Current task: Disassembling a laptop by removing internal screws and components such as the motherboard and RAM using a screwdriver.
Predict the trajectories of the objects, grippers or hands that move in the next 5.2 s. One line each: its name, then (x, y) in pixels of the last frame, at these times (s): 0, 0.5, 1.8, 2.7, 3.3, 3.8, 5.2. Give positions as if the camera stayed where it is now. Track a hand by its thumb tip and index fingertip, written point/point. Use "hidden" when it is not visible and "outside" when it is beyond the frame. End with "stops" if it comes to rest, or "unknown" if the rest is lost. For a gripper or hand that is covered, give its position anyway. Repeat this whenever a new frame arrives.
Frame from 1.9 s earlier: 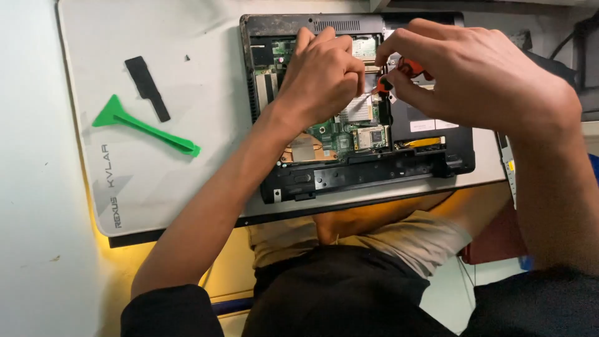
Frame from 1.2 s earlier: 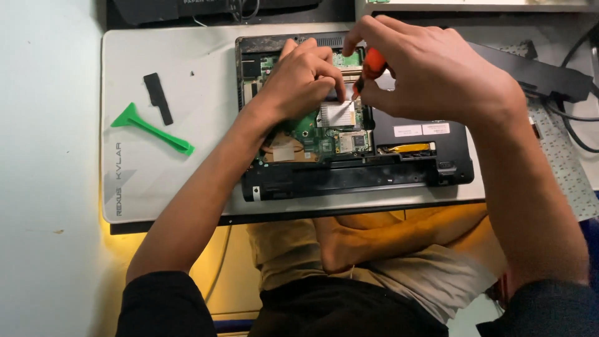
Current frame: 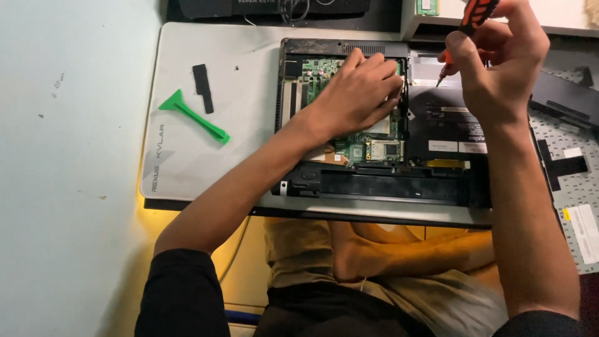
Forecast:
orange and black screwdriver: (467, 26) (477, 42) (473, 47) (409, 87) (409, 87) (406, 89) (370, 103)
left hand: (395, 94)/(388, 88) (399, 75)/(394, 76) (240, 59)/(249, 65) (360, 117)/(371, 104) (351, 123)/(365, 108) (352, 123)/(359, 111) (361, 125)/(365, 103)
right hand: (458, 43)/(477, 23) (447, 55)/(481, 30) (444, 49)/(475, 34) (397, 97)/(414, 67) (398, 94)/(419, 63) (394, 95)/(413, 67) (373, 101)/(403, 105)

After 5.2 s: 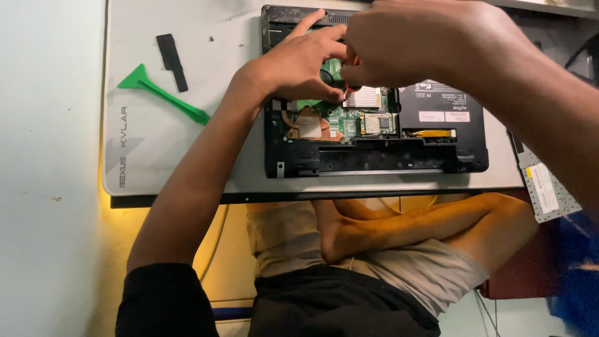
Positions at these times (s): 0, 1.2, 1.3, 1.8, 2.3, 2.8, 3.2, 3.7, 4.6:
orange and black screwdriver: (354, 75) (374, 57) (374, 62) (369, 69) (375, 74) (373, 59) (370, 61) (412, 37) (417, 35)
left hand: (341, 99)/(344, 76) (333, 84)/(346, 80) (352, 83)/(341, 83) (352, 82)/(353, 78) (351, 83)/(342, 81) (354, 85)/(360, 62) (346, 76)/(349, 68) (338, 72)/(342, 73) (223, 48)/(219, 44)
right hand: (358, 72)/(387, 76) (354, 50)/(352, 29) (352, 34)/(373, 29) (356, 59)/(357, 40) (358, 52)/(373, 61) (350, 66)/(371, 44) (364, 66)/(366, 52) (392, 39)/(411, 16) (410, 19)/(428, 14)

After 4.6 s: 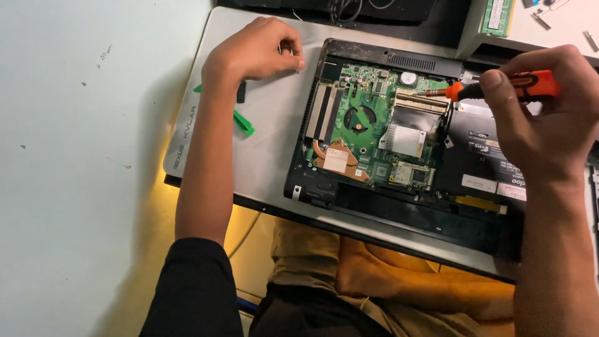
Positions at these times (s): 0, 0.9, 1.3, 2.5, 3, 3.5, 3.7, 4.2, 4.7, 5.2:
orange and black screwdriver: (496, 89) (542, 85) (498, 91) (473, 111) (472, 111) (470, 111) (458, 124) (505, 107) (463, 131) (465, 136)
silver finned heatsink: (405, 140) (405, 140) (405, 140) (409, 143) (408, 143) (408, 143) (408, 143) (433, 115) (426, 106) (425, 102)
left hand: (298, 66)/(296, 62) (330, 57)/(331, 53) (397, 153)/(410, 129) (389, 146)/(387, 124) (388, 146)/(386, 125) (387, 146)/(383, 125) (387, 146)/(385, 124) (413, 125)/(402, 112) (416, 88)/(403, 124) (418, 73)/(402, 121)
right hand: (491, 71)/(514, 69) (515, 80)/(540, 62) (478, 100)/(489, 84) (449, 122)/(462, 109) (448, 122)/(462, 112) (446, 124)/(462, 113) (433, 135)/(451, 122) (469, 110)/(478, 100) (442, 116)/(446, 82) (429, 125)/(445, 88)

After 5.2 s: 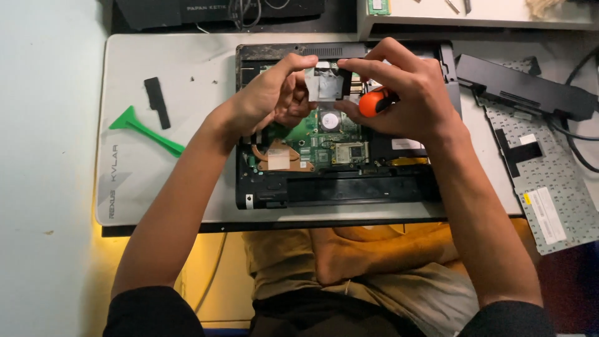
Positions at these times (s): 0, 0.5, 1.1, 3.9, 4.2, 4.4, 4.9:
orange and black screwdriver: (375, 103) (448, 131) (548, 209) hidden (302, 78) (319, 85) (279, 26)
silver finned heatsink: (326, 84) (419, 90) (537, 173) (546, 168) stops
left hand: (310, 60)/(316, 107) (284, 36)/(308, 90) (292, 46)/(300, 98) (317, 105)/(302, 108) (313, 82)/(310, 66) (320, 83)/(314, 80) (264, 20)/(281, 38)
right hand: (344, 102)/(341, 66) (417, 113)/(447, 87) (527, 188)/(557, 182) (375, 35)/(370, 47) (314, 98)/(315, 57) (325, 98)/(335, 63) (444, 3)/(447, 37)

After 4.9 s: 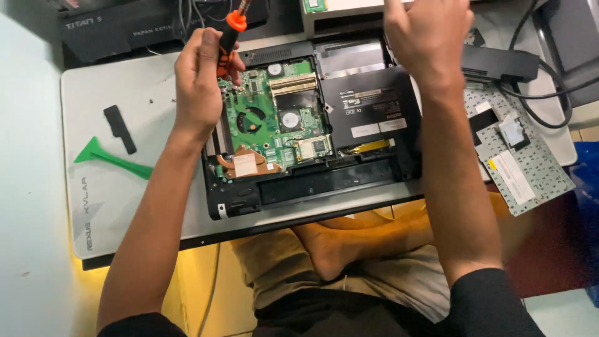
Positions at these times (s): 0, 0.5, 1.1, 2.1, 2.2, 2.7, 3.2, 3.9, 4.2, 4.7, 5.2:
orange and black screwdriver: (229, 37) (250, 52) (248, 56) (275, 86) stops
curved metal tweezers: hidden outside (313, 97) (319, 134) stops
left hand: (211, 35)/(235, 49) (231, 44)/(255, 60) (251, 60)/(255, 78) (283, 90)/(272, 80) stops
right hand: outside/(404, 25) outside (323, 103)/(344, 105) (318, 139)/(333, 131) (319, 140)/(335, 133) (315, 141)/(336, 135) (318, 140)/(336, 134) (317, 138)/(340, 133) stops

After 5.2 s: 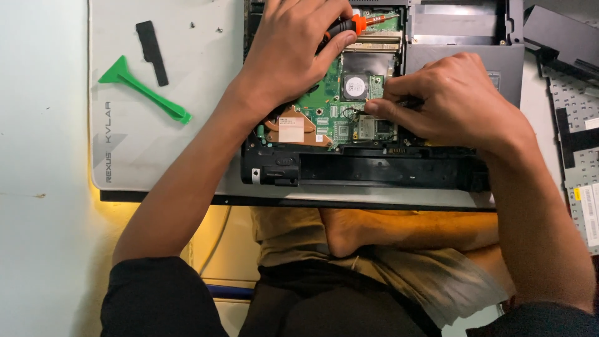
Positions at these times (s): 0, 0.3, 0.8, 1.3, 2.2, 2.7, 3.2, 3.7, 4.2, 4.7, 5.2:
curved metal tweezers: (384, 104) (383, 103) (380, 89) (380, 116) (387, 108) (380, 102) (379, 102) (381, 101) (381, 99) (386, 81) (419, 22)
left hand: (350, 34)/(345, 19) (350, 34)/(344, 19) (351, 36)/(345, 20) (347, 34)/(340, 18) (352, 37)/(346, 21) (351, 36)/(344, 19) (348, 36)/(343, 18) (352, 34)/(346, 18) (351, 33)/(345, 17) (350, 31)/(345, 15) (352, 21)/(345, 13)
right hand: (373, 106)/(401, 111) (374, 102)/(404, 114) (382, 89)/(398, 93) (388, 126)/(390, 116) (370, 126)/(388, 118) (366, 124)/(387, 119) (367, 125)/(385, 117) (370, 126)/(389, 119) (367, 120)/(386, 120) (388, 92)/(405, 85) (409, 31)/(425, 28)

